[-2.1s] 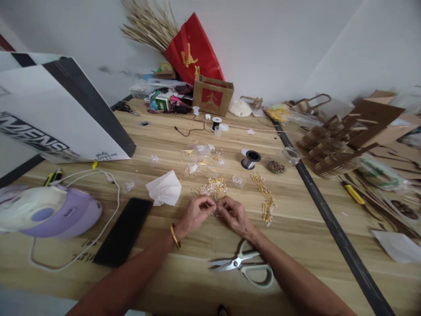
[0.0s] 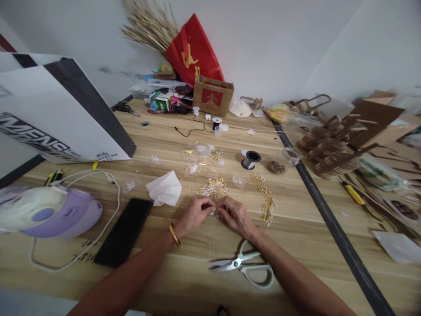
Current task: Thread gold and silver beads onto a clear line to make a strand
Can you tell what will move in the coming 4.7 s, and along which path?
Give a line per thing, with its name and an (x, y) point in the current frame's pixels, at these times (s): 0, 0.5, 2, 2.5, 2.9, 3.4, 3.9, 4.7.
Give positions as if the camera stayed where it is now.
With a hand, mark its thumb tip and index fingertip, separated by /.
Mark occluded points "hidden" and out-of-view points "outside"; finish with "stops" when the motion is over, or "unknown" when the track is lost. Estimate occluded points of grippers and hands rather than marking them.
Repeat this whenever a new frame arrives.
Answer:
left hand: (215, 208)/(216, 211) (214, 209)/(217, 211) (217, 209)/(218, 212) (215, 207)/(215, 210) (215, 206)/(212, 208) stops

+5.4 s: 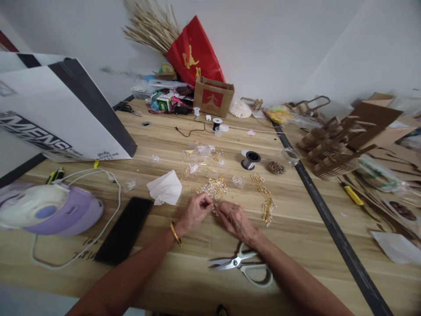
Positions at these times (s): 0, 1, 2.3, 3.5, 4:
left hand: (214, 206)/(211, 207) (219, 207)/(217, 209) stops
right hand: (219, 211)/(219, 220) (216, 209)/(218, 212) (221, 205)/(222, 210) (219, 204)/(221, 210) (222, 203)/(223, 208)

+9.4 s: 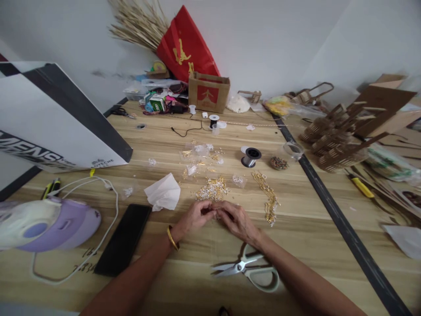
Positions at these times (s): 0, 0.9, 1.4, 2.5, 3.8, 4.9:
white-handled scissors: (245, 267) (245, 267) (245, 267) (245, 267) (240, 269) (238, 237)
left hand: (218, 213)/(216, 215) (218, 214)/(215, 217) (218, 213)/(216, 216) (219, 212)/(217, 213) (213, 209)/(212, 209) (212, 205)/(212, 207)
right hand: (219, 213)/(212, 210) (220, 213)/(218, 216) (219, 210)/(220, 215) (220, 208)/(221, 212) (263, 277)/(233, 256) (240, 258)/(236, 226)

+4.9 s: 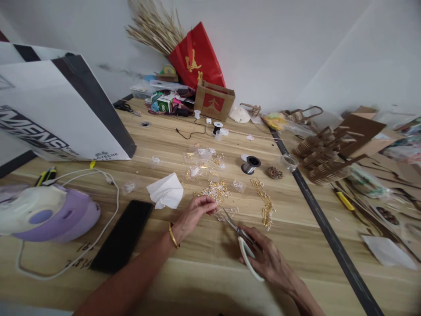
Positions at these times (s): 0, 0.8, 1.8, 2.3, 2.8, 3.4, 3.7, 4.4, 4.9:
white-handled scissors: (241, 237) (232, 225) (233, 225) (234, 226) (237, 257) (226, 258) stops
beaded strand on clear line: (224, 215) (224, 214) (224, 215) (225, 216) (225, 214) (222, 214) (221, 213) (226, 210) (231, 205)
left hand: (218, 205)/(217, 207) (220, 208)/(220, 209) (222, 211)/(222, 213) (222, 212)/(223, 213) (213, 199)/(212, 199) (213, 202)/(212, 203) (212, 202)/(212, 202) (207, 194)/(206, 195) (208, 194)/(211, 195)
right hand: (242, 257)/(239, 227) (233, 238)/(228, 216) (236, 237)/(229, 219) (238, 236)/(231, 220) (246, 265)/(232, 256) (236, 217)/(230, 217) (229, 210)/(227, 213) (240, 202)/(240, 207) (249, 194)/(249, 198)

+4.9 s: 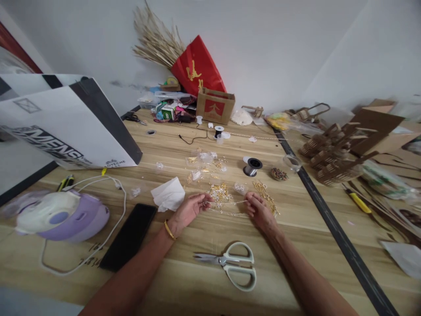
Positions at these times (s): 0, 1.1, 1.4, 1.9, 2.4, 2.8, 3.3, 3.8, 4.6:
beaded strand on clear line: (230, 208) (234, 205) (234, 206) (230, 205) (227, 208) (228, 206) (223, 206) (219, 213) (215, 222)
left hand: (206, 197)/(210, 197) (215, 215)/(218, 206) (217, 214)/(217, 209) (215, 205)/(214, 203) (213, 196)/(210, 194) (216, 196)/(212, 194) (202, 195)/(200, 192) (196, 215)/(193, 214) (193, 235)/(192, 239)
right hand: (248, 197)/(249, 201) (259, 192)/(254, 193) (259, 192)/(255, 190) (252, 198)/(247, 191) (244, 216)/(236, 208) (242, 217)/(239, 215) (243, 212)/(240, 209) (240, 211)/(240, 212) (240, 211)/(240, 213)

